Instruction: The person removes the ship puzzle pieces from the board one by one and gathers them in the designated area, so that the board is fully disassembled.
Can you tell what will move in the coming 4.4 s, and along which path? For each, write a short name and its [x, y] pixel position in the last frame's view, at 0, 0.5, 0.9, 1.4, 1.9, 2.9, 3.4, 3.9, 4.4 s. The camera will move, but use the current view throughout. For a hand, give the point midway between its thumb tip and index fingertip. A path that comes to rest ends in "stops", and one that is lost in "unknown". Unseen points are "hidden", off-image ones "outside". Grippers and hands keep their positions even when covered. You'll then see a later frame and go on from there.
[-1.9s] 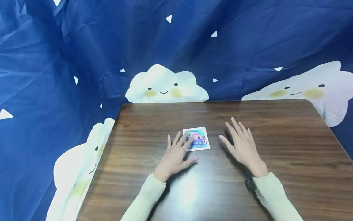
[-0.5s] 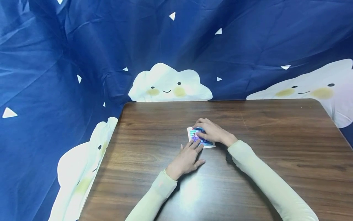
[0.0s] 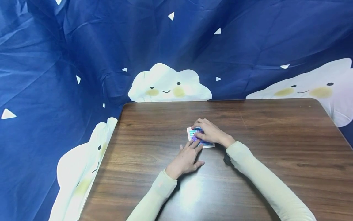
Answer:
teal and white corner puzzle piece: [192, 131] [192, 131] [192, 131] [199, 124] [217, 122] stops
right hand: [197, 131] [198, 132] [196, 130] [204, 123] [222, 120] [216, 116] [206, 123] [204, 128] [204, 129]

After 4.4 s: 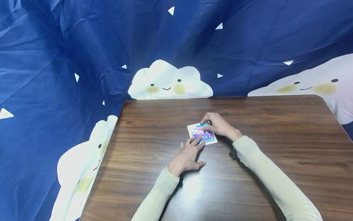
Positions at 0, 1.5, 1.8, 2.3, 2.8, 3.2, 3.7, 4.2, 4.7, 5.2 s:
blue and pink edge puzzle piece: [200, 127] [200, 126] [200, 126] [201, 123] [211, 116] [223, 116] [228, 118] stops
right hand: [205, 127] [202, 128] [202, 128] [204, 122] [215, 114] [227, 114] [233, 116] [232, 117] [222, 114] [212, 117]

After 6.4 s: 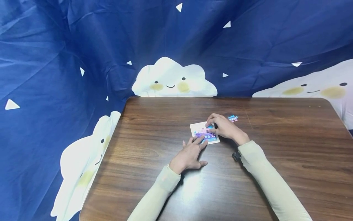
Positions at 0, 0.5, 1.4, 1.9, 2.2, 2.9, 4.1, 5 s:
turquoise corner puzzle piece: [210, 126] [210, 127] [207, 128] [207, 128] [208, 125] [229, 117] [243, 117] [243, 118]
right hand: [211, 129] [211, 129] [210, 128] [211, 127] [215, 121] [234, 115] [249, 116] [237, 112]

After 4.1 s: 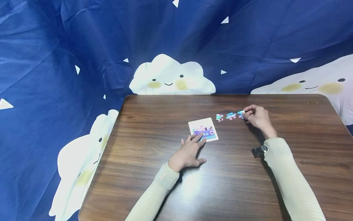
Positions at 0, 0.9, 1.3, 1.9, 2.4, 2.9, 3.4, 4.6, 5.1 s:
purple and blue edge puzzle piece: [196, 130] [196, 130] [196, 130] [196, 130] [196, 130] [196, 130] [198, 132] [209, 127] [220, 124]
right hand: [247, 113] [235, 109] [214, 115] [207, 122] [207, 123] [205, 125] [204, 128] [215, 119] [225, 122]

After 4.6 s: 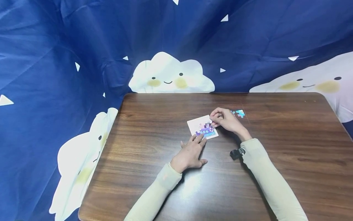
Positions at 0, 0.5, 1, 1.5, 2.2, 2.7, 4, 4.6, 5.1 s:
purple and blue edge puzzle piece: [208, 125] [219, 122] [219, 125] [219, 126] hidden hidden hidden hidden hidden
right hand: [214, 118] [224, 120] [226, 123] [224, 122] [209, 120] [206, 122] stops

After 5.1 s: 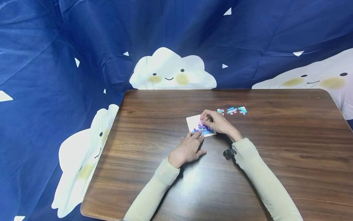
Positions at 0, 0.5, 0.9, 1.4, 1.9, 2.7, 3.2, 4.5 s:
pink and purple puzzle piece: [202, 123] [210, 122] [223, 120] [233, 120] [233, 121] hidden hidden [233, 121]
right hand: [206, 120] [215, 116] [227, 114] [237, 116] [236, 117] [221, 117] [213, 121] [210, 124]

